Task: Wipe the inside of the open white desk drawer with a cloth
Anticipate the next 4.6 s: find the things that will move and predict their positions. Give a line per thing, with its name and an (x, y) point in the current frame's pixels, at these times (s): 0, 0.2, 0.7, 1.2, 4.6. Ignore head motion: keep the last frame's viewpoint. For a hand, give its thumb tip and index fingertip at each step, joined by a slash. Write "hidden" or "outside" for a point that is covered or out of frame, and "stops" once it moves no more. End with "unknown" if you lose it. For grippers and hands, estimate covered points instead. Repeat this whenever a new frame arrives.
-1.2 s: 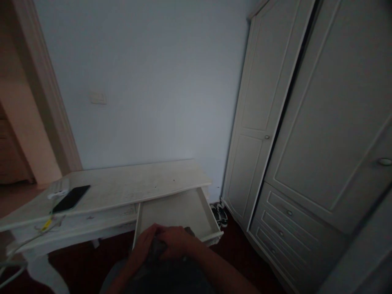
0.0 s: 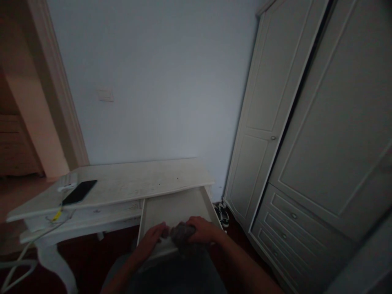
grey cloth: (184, 236) (197, 232) (167, 242) (191, 231) (172, 238)
left hand: (164, 222)/(170, 231) (164, 222)/(170, 232) (169, 224)/(172, 227) (172, 229)/(173, 230) (162, 244)/(165, 238)
right hand: (186, 246)/(184, 232) (198, 240)/(196, 226) (163, 257)/(160, 239) (193, 238)/(192, 229) (171, 245)/(170, 232)

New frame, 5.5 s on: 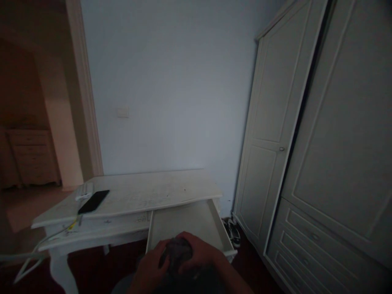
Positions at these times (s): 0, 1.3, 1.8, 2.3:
grey cloth: (176, 254) (206, 248) (169, 253) (194, 250)
left hand: (168, 255)/(172, 242) (167, 250)/(172, 244) (164, 247)/(167, 240) (173, 254)/(172, 242)
right hand: (182, 277)/(176, 240) (211, 253)/(203, 237) (159, 265)/(159, 250) (195, 245)/(194, 242)

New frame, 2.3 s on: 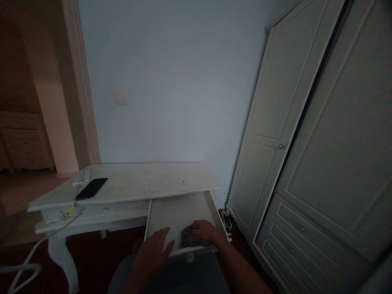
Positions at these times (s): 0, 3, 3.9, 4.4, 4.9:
grey cloth: (191, 238) (178, 242) (178, 241) (169, 233) (183, 227)
left hand: (171, 241)/(170, 230) (160, 246)/(161, 254) (165, 244)/(168, 251) (164, 241)/(166, 249) (166, 241)/(164, 250)
right hand: (192, 233)/(191, 231) (182, 254)/(173, 238) (182, 248)/(174, 234) (171, 232)/(166, 223) (185, 231)/(182, 218)

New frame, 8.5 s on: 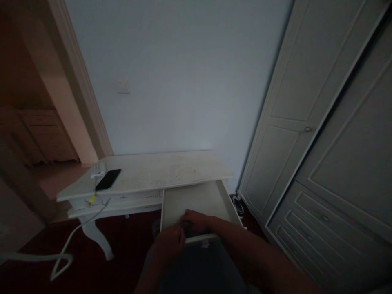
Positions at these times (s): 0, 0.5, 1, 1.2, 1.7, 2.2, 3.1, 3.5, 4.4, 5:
grey cloth: (187, 228) (196, 194) (197, 213) (202, 193) (188, 225) (193, 196) (204, 226) (184, 203) (167, 212) (167, 199)
left hand: (180, 231)/(180, 236) (179, 232)/(180, 236) (180, 231)/(180, 237) (179, 232)/(180, 237) (180, 232)/(180, 237) (179, 232)/(179, 237) (201, 237)/(203, 216) (177, 208)/(182, 192) (162, 219)/(163, 205) (166, 205)/(163, 195)
right hand: (189, 231)/(182, 224) (196, 195)/(196, 188) (199, 211)/(196, 205) (199, 194)/(200, 188) (190, 228)/(183, 220) (194, 193)/(195, 188) (217, 219)/(213, 207) (215, 219)/(212, 208) (215, 218)/(213, 216) (215, 217)/(214, 218)

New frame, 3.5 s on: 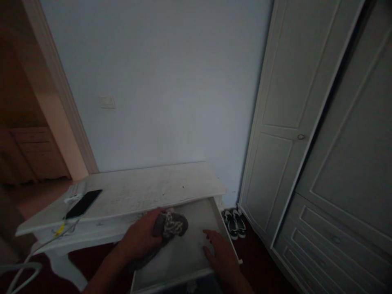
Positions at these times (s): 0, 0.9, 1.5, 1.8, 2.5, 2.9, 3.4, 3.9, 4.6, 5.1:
grey cloth: (167, 229) (150, 240) (151, 223) (143, 271) (199, 269) (199, 277) (192, 275) (165, 281) (224, 242) (212, 207)
left hand: (158, 237)/(165, 215) (142, 250)/(145, 230) (148, 231)/(147, 217) (136, 280)/(138, 261) (210, 290)/(211, 253) outside/(196, 249) (182, 267)/(182, 270) (162, 248)/(170, 248) (174, 259)/(174, 266) (175, 257)/(171, 270)
right hand: (206, 246)/(202, 231) (205, 246)/(203, 243) (205, 245)/(204, 245) (204, 245)/(204, 246) (219, 226)/(213, 233) (202, 259)/(201, 248) outside/(188, 252) outside/(159, 272) (227, 247)/(230, 227) (213, 207)/(217, 201)

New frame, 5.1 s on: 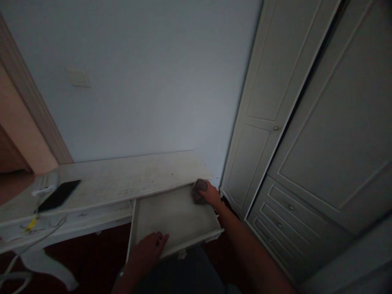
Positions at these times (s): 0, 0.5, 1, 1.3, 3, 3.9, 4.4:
grey cloth: (200, 191) (210, 211) (208, 206) (213, 220) (198, 248) (188, 245) (164, 249)
left hand: (167, 236)/(163, 247) (167, 236)/(162, 249) (172, 257)/(165, 253) (172, 255)/(164, 253) (167, 234)/(162, 246) (161, 231)/(166, 233) (157, 225)/(163, 230)
right hand: (201, 191)/(204, 186) (207, 208)/(210, 204) (207, 204)/(207, 201) (211, 214)/(211, 211) (212, 253)/(194, 226) (197, 256)/(185, 225) (169, 257)/(163, 241)

